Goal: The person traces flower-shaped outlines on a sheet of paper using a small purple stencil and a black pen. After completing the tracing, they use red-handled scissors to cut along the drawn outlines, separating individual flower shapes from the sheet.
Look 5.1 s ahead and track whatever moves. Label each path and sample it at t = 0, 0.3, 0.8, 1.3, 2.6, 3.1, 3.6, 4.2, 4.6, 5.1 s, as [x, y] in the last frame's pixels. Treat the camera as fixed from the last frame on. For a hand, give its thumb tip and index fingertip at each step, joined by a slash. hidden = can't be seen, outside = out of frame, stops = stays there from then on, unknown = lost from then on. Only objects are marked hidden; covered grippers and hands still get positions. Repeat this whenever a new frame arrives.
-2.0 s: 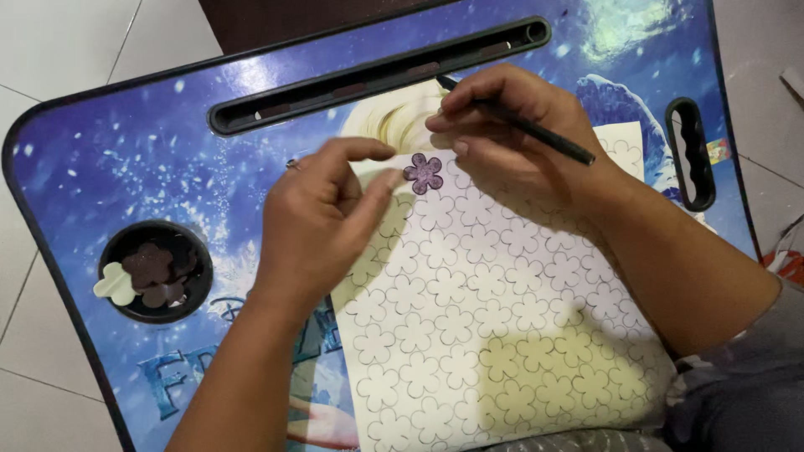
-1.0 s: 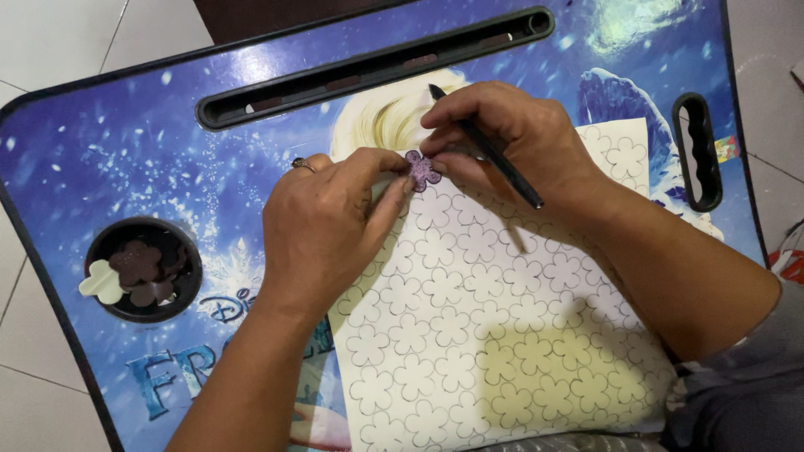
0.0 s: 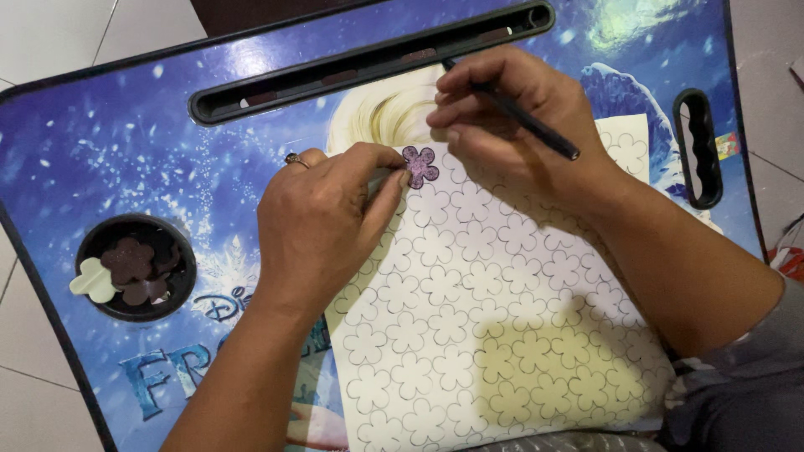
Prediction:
purple flower stencil: [420, 166] [411, 179] [358, 209] [339, 235] [383, 218] [395, 208] [397, 206] [393, 209] stops
black pen: [513, 110] [472, 150] [420, 176] [398, 206] [469, 175] [440, 196] [438, 206] [448, 180] [446, 172] [460, 170]
left hand: [408, 177]/[393, 174] [397, 192]/[383, 185] [340, 225]/[332, 197] [328, 241]/[318, 219] [421, 275]/[382, 223] [434, 258]/[392, 243] [433, 262]/[393, 248] [434, 263]/[388, 221] [435, 269]/[389, 214] [429, 265]/[388, 211]
right hand: [452, 129]/[450, 88] [421, 171]/[423, 126] [369, 203]/[367, 154] [350, 229]/[346, 182] [414, 193]/[395, 189] [384, 222]/[380, 209] [388, 229]/[395, 215] [390, 204]/[394, 192] [387, 197]/[390, 188] [399, 195]/[405, 186]

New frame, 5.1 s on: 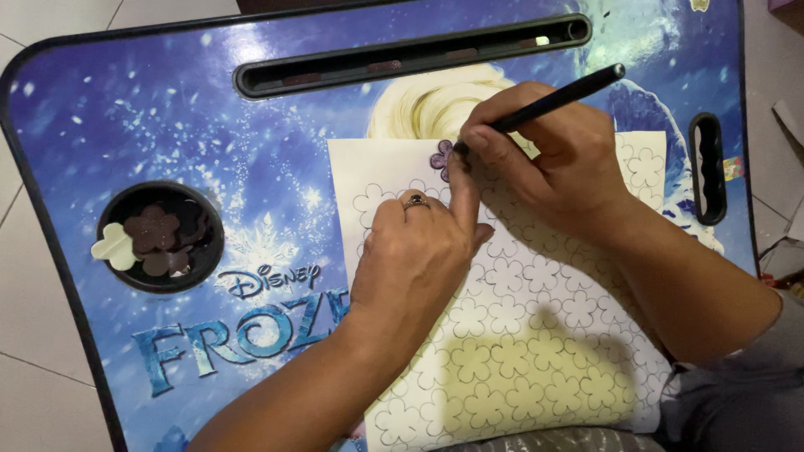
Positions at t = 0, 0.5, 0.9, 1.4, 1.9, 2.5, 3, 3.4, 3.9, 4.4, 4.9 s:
black pen: [543, 105] [549, 106] [529, 125] [531, 133] [524, 134] [535, 115] [535, 124] [524, 134] [519, 137] [516, 141] [538, 132]
left hand: [480, 225]/[447, 158] [466, 200]/[444, 156] [448, 172]/[427, 173] [450, 172]/[436, 161] [445, 173]/[428, 169] [447, 176]/[425, 173] [447, 173]/[433, 164] [445, 171]/[434, 156] [433, 174]/[430, 161] [428, 171]/[426, 158] [427, 174]/[432, 156]
right hand: [469, 133]/[475, 125] [477, 129]/[484, 125] [463, 149]/[473, 143] [463, 167]/[468, 154] [459, 168]/[471, 156] [465, 146]/[475, 141] [461, 159]/[466, 149] [456, 171]/[465, 158] [453, 172]/[456, 158] [447, 170]/[453, 157] [464, 161]/[466, 151]

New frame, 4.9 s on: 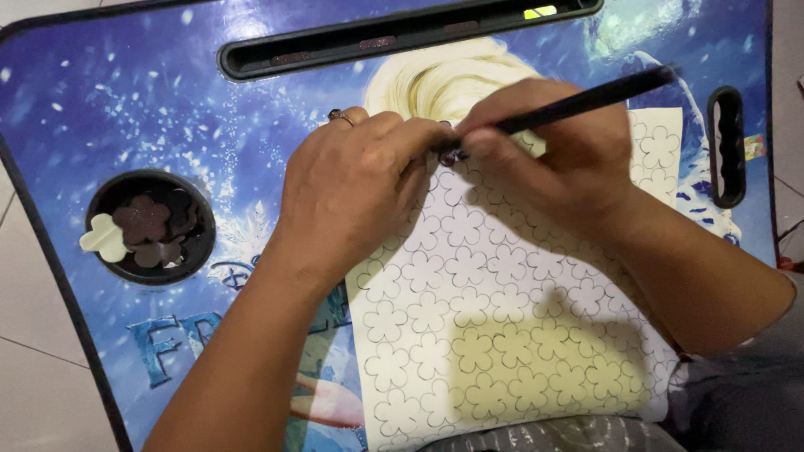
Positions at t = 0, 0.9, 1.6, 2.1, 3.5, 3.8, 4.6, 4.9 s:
purple flower stencil: [450, 151] [389, 146] [444, 147] [447, 147] [445, 152] [394, 162] [404, 143] [400, 143]
black pen: [555, 110] [577, 55] [553, 65] [598, 53] [597, 68] [583, 86] [495, 145] [477, 165]
left hand: [433, 158]/[439, 138] [379, 160]/[374, 120] [438, 162]/[429, 132] [438, 166]/[425, 132] [432, 149]/[419, 129] [391, 153]/[370, 143] [392, 161]/[383, 126] [390, 154]/[383, 119]
right hand: [473, 143]/[475, 133] [526, 42]/[505, 32] [500, 66]/[476, 53] [531, 62]/[503, 89] [530, 75]/[501, 94] [516, 92]/[490, 92] [434, 144]/[434, 126] [423, 161]/[421, 141]

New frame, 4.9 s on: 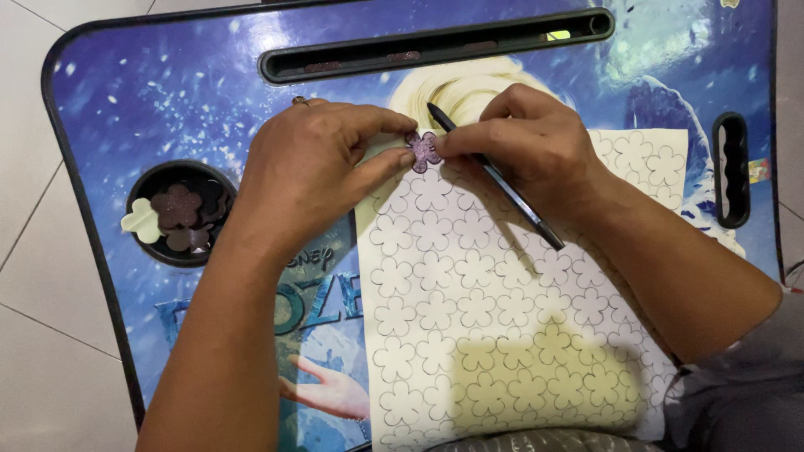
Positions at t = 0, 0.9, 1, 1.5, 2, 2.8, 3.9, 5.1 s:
black pen: [495, 176] [487, 161] [486, 162] [488, 162] [503, 147] [490, 157] [478, 151] [482, 126]
left hand: [412, 161]/[408, 128] [402, 159]/[402, 130] [404, 157]/[403, 130] [404, 155]/[404, 127] [403, 157]/[400, 131] [405, 153]/[406, 129] [399, 161]/[400, 131] [476, 264]/[415, 218]
right hand: [442, 169]/[442, 150] [434, 162]/[437, 137] [434, 162]/[437, 136] [432, 165]/[437, 137] [458, 137]/[452, 117] [438, 171]/[439, 130] [425, 168]/[433, 125] [427, 160]/[418, 150]

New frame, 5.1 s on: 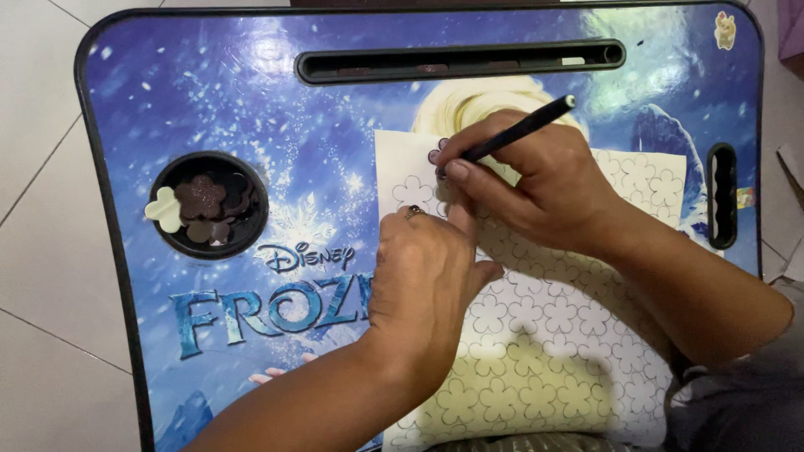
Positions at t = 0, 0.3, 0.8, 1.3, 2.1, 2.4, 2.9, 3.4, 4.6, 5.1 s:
purple flower stencil: [442, 157] [442, 157] [442, 162] [446, 163] [449, 163] [449, 162] [458, 167] [458, 166] [448, 167] [448, 164]
black pen: [509, 137] [499, 134] [508, 120] [519, 111] [534, 119] [539, 117] [538, 124] [537, 144] [528, 161] [579, 67]
left hand: [487, 272]/[430, 224] [491, 275]/[432, 223] [491, 276]/[443, 185] [489, 283]/[443, 177] [491, 271]/[453, 167] [485, 256]/[443, 172] [441, 177]/[441, 169] [443, 178]/[442, 163] [441, 178]/[441, 161] [455, 192]/[454, 144]
right hand: [452, 166]/[444, 156] [452, 171]/[449, 160] [454, 153]/[451, 143] [457, 135]/[456, 129] [472, 142]/[477, 129] [476, 142]/[482, 136] [479, 152]/[483, 144] [472, 162]/[481, 158] [462, 185]/[465, 175] [535, 76]/[523, 79]

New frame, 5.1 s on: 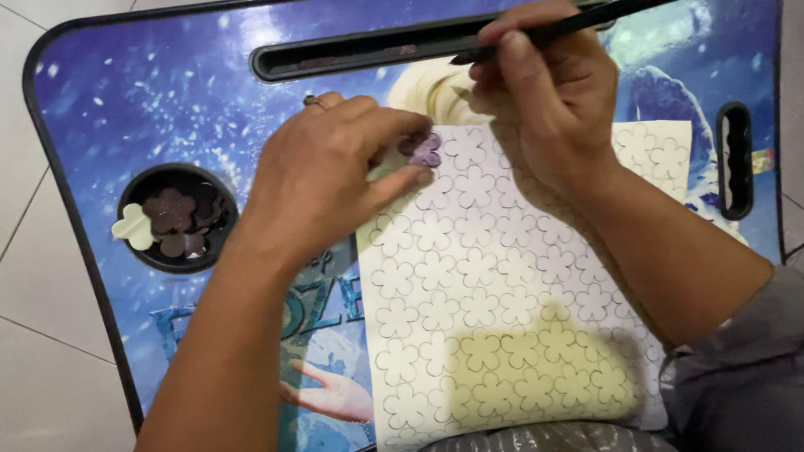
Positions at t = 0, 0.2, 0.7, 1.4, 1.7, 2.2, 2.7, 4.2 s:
purple flower stencil: [421, 149] [374, 147] [374, 148] [381, 145] [384, 146] [384, 144] [382, 145] [377, 141]
black pen: [553, 30] [549, 64] [551, 48] [500, 118] [501, 119] [456, 153] [466, 133] [442, 156]
left hand: [431, 178]/[425, 127] [380, 183]/[373, 126] [361, 160]/[361, 119] [377, 156]/[375, 122] [373, 161]/[372, 122] [373, 160]/[368, 118] [372, 159]/[368, 124] [346, 221]/[379, 141]
right hand: [507, 45]/[494, 50] [477, 82]/[466, 75] [481, 68]/[464, 53] [445, 112]/[429, 90] [448, 111]/[431, 92] [401, 167]/[401, 122] [420, 118]/[419, 95] [405, 165]/[393, 128]

